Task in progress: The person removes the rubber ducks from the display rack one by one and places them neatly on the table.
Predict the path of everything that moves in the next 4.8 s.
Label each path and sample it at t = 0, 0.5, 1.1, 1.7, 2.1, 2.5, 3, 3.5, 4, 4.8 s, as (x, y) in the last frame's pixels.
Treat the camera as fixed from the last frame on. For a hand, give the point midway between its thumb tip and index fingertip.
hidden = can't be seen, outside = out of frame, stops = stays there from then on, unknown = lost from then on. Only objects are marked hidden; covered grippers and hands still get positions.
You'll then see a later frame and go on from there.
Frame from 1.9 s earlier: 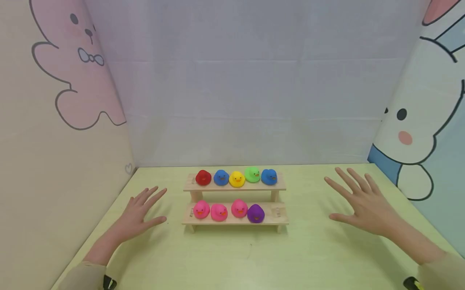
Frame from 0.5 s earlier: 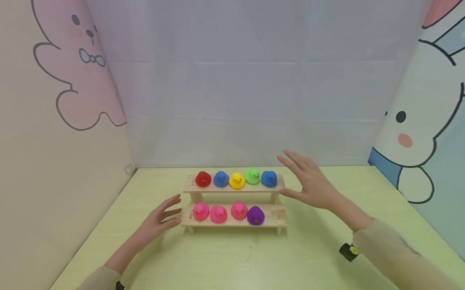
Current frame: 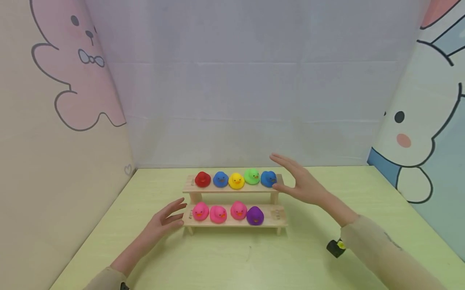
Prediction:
blue rubber duck: (268, 179) (268, 179) (268, 179) (269, 179) (275, 177) (284, 171) (292, 173) (295, 188) (295, 194) (295, 194)
right hand: (271, 172) (269, 174) (268, 177) (270, 177) (275, 174) (282, 169) (291, 171) (295, 185) (295, 191) (295, 191)

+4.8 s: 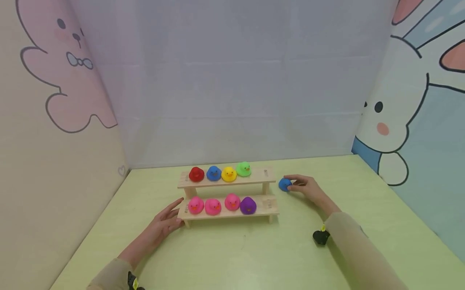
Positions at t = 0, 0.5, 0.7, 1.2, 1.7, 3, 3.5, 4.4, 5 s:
right hand: (285, 182) (286, 183) (285, 183) (286, 183) (285, 182) (255, 156) (243, 164) (243, 169) (242, 170)

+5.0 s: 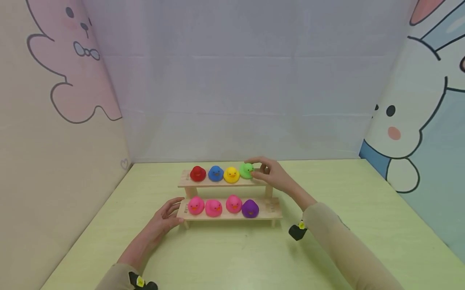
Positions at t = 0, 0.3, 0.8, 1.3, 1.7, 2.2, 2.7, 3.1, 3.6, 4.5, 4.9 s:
green rubber duck: (247, 171) (248, 171) (258, 162) (282, 161) (297, 169) (309, 183) (309, 187) stops
right hand: (246, 169) (247, 169) (259, 161) (283, 160) (299, 168) (310, 180) (310, 185) stops

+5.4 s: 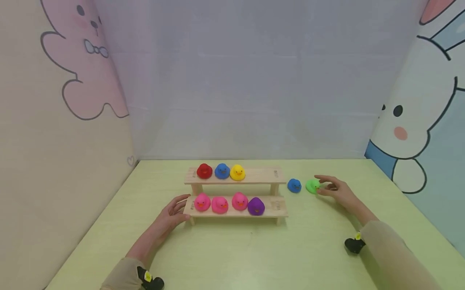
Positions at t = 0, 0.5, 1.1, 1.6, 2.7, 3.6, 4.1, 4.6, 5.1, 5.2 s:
right hand: (315, 182) (299, 160) (262, 149) (241, 159) (235, 170) stops

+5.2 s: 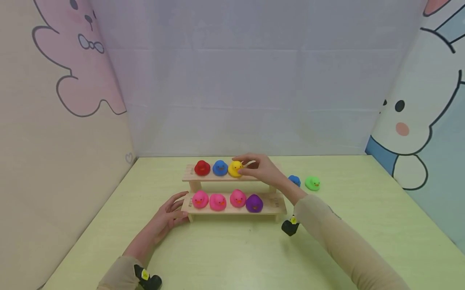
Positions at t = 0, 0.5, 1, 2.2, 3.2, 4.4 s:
yellow rubber duck: (235, 169) (235, 169) (240, 160) (301, 157) (331, 177) (333, 184)
right hand: (234, 166) (234, 165) (240, 157) (301, 154) (331, 175) (336, 181)

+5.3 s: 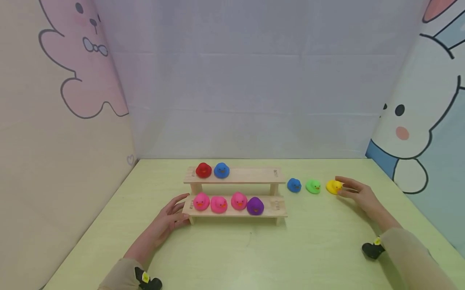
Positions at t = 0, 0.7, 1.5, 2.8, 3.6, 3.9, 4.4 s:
right hand: (335, 183) (335, 183) (309, 153) (230, 145) (219, 167) stops

